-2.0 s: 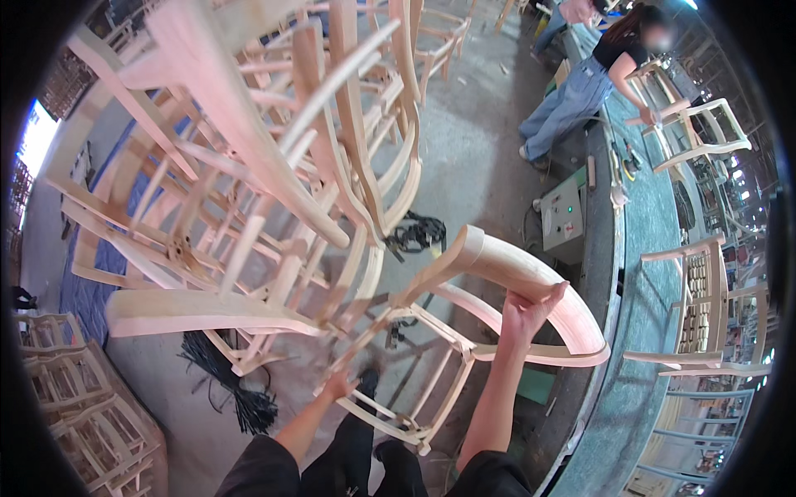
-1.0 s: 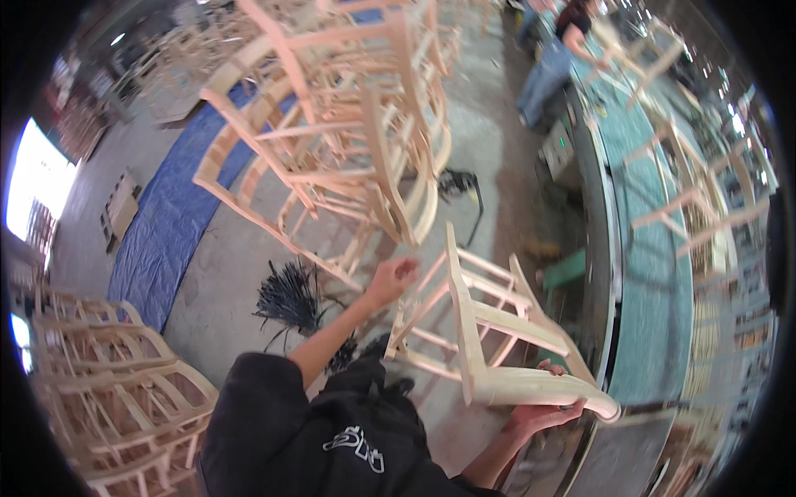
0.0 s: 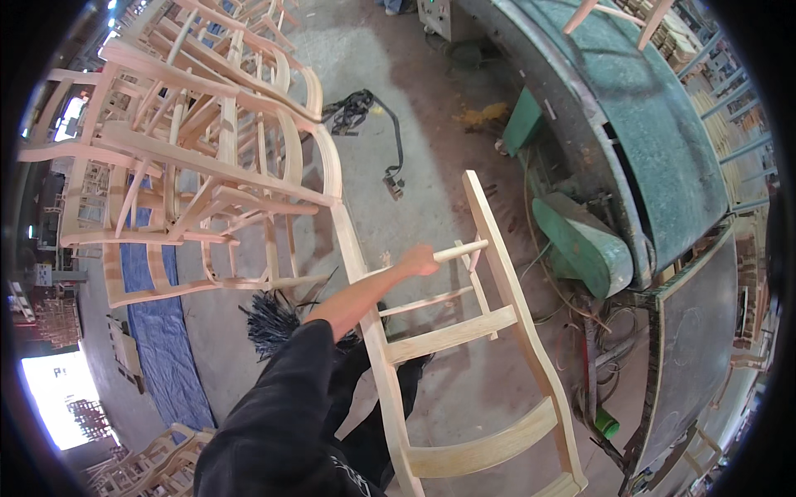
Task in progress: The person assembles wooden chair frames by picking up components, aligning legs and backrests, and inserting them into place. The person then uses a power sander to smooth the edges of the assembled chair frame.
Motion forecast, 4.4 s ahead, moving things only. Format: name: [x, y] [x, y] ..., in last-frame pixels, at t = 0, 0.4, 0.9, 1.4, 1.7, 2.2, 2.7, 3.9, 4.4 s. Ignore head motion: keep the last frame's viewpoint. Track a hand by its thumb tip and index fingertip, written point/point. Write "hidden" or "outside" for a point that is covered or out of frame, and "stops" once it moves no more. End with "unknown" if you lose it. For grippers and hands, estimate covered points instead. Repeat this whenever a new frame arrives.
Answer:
light wooden ladder-back chair frame: [450, 335] [531, 210] hidden outside [140, 11] [146, 43] [140, 13] [151, 41] [152, 41]
left hand: [431, 262]/[424, 257] outside unknown
right hand: [548, 496]/[541, 466] [580, 480]/[573, 450] [436, 48]/[414, 50] outside/[280, 20] outside/[287, 21] [293, 20]/[287, 43] unknown

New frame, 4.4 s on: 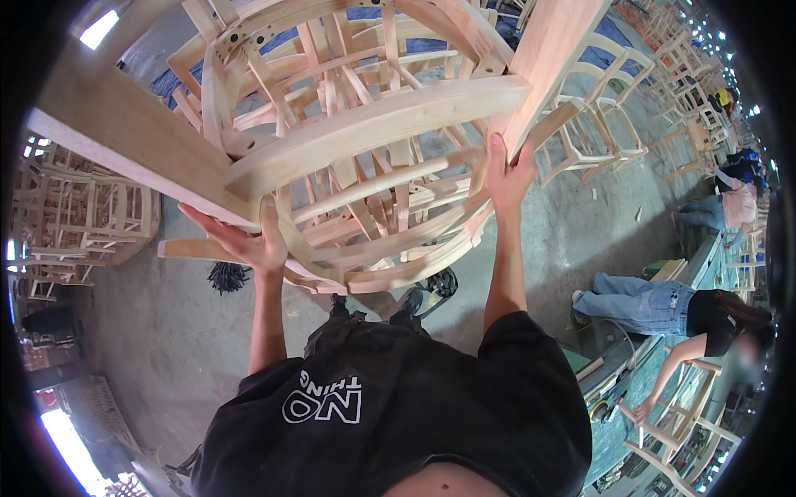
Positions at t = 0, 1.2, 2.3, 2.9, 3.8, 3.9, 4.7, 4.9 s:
light wooden ladder-back chair frame: [373, 130] [422, 107] stops
left hand: [265, 197]/[183, 203] [298, 259]/[216, 249] [267, 234]/[212, 203] [395, 428]/[400, 422] outside [353, 490]/[377, 492] [246, 495]/[253, 496] outside
right hand: [494, 139]/[518, 124] [497, 241]/[520, 228] [377, 327]/[390, 323] outside outside outside [196, 477]/[197, 477] [198, 481]/[199, 481]

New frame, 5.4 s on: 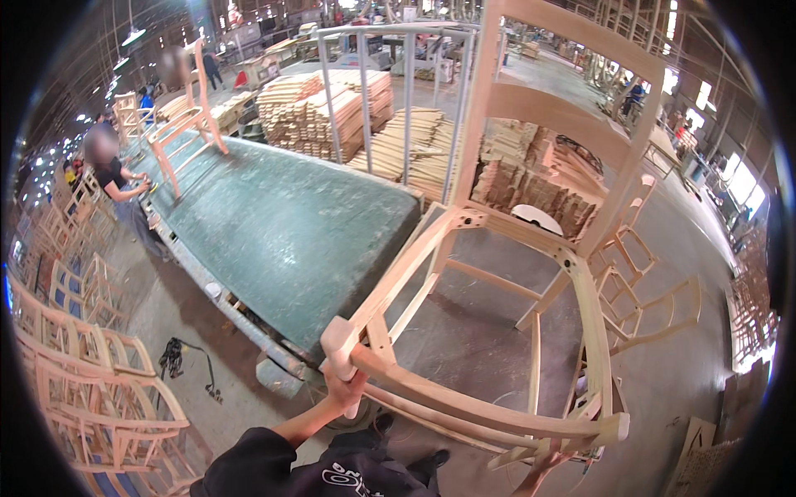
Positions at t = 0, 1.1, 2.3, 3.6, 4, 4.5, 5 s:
light wooden ladder-back chair frame: [498, 286] [533, 284] [555, 272] [563, 309] [560, 311] [560, 314] [562, 320]
left hand: [369, 365]/[359, 354] [420, 329]/[415, 323] [466, 328]/[463, 257] [457, 314]/[447, 270] [481, 329]/[477, 253] [481, 344]/[487, 262] [469, 336]/[467, 276]
right hand: [559, 428]/[558, 428] [574, 383]/[569, 386] [592, 366]/[616, 327] [624, 377]/[635, 359] [607, 381]/[629, 338] [604, 375]/[625, 338] [605, 373]/[626, 345]

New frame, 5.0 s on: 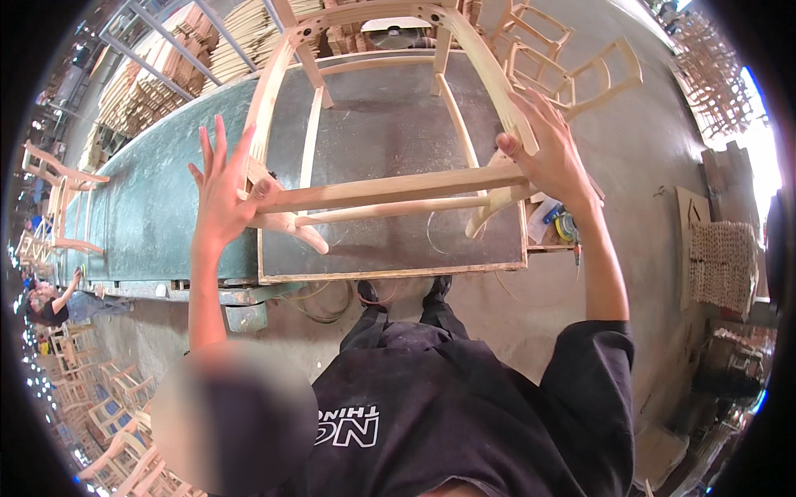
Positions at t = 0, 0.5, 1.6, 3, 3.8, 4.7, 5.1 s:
light wooden ladder-back chair frame: [383, 99] [378, 108] [374, 85] [369, 81] [385, 83] [365, 90] [373, 107]
left hand: [272, 183]/[248, 126] [240, 208]/[224, 191] [242, 205]/[228, 188] [273, 167]/[237, 100] [267, 170]/[221, 91] [239, 202]/[219, 190] [277, 193]/[261, 180]
right hand: [504, 141]/[521, 98] [544, 169]/[554, 152] [550, 179]/[560, 159] [522, 141]/[530, 79] [531, 144]/[538, 85] [537, 159]/[547, 134] [573, 170]/[575, 151]

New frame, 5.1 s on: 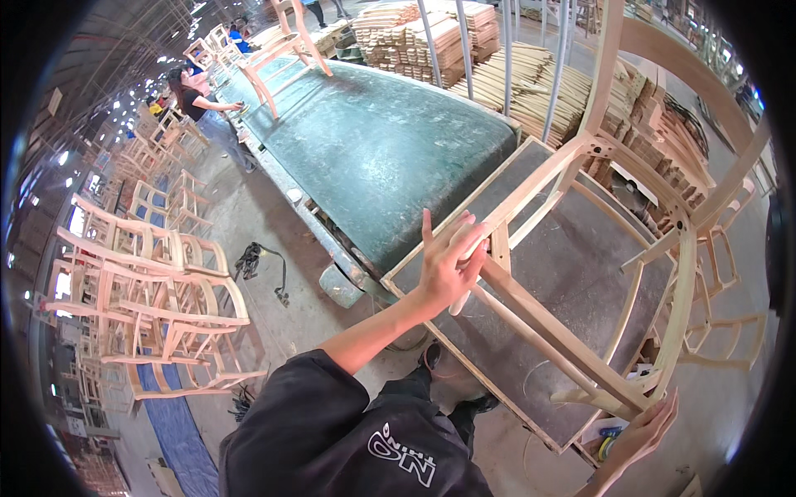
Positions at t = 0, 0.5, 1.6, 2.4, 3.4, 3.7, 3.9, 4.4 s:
light wooden ladder-back chair frame: [591, 242] [610, 244] [617, 252] [613, 229] [626, 241] stops
brown seat board with square cutout: [667, 384] [667, 384] [667, 384] [667, 384] hidden hidden hidden [673, 223]
left hand: [483, 244]/[484, 225] [481, 247]/[486, 223] [526, 277]/[552, 199] [567, 400]/[608, 350] unknown
right hand: [665, 404]/[677, 390] [664, 406]/[679, 392] [656, 386]/[692, 349] [652, 407]/[664, 401] unknown

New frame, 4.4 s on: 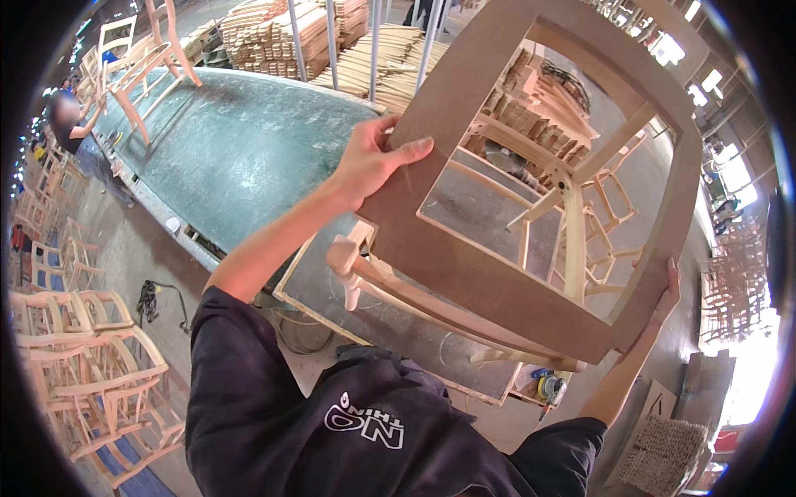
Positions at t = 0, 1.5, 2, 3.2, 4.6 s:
light wooden ladder-back chair frame: [498, 217] [498, 217] [498, 217] [498, 217] [460, 184]
brown seat board with square cutout: [541, 186] [525, 217] [496, 224] [519, 227] [449, 173]
left hand: [435, 144]/[428, 131] [466, 96]/[441, 30] [476, 162]/[471, 118] [395, 294]/[407, 204] [267, 166]/[243, 199]
right hand: [673, 265]/[660, 251] [629, 229]/[655, 206] [571, 231]/[595, 212] [553, 357]/[591, 290] [533, 364]/[528, 352]

